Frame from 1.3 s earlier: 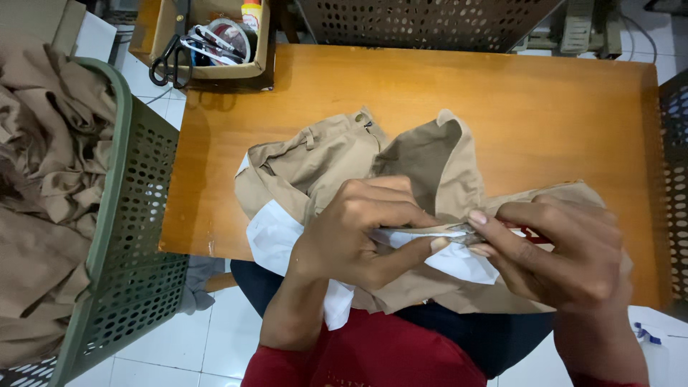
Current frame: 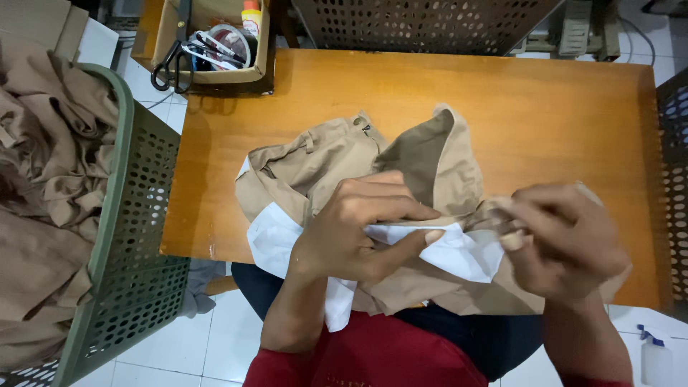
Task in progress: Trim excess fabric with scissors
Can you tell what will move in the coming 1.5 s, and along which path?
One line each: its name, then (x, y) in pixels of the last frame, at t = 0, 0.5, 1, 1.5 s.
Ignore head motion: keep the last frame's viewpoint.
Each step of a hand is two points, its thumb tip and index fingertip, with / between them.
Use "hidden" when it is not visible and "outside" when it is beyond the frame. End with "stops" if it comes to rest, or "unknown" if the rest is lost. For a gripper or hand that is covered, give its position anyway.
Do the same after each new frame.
khaki trousers with white pocket linings: (414, 204) (416, 212) (420, 210) (438, 214)
red-handled thread snips: (511, 226) (475, 140) (549, 107) (550, 108)
left hand: (440, 234)/(447, 220) (427, 235)/(444, 218) (398, 200)/(404, 179) (420, 204)/(426, 201)
right hand: (510, 231)/(499, 203) (486, 152)/(438, 105) (494, 106)/(501, 131) (485, 105)/(501, 87)

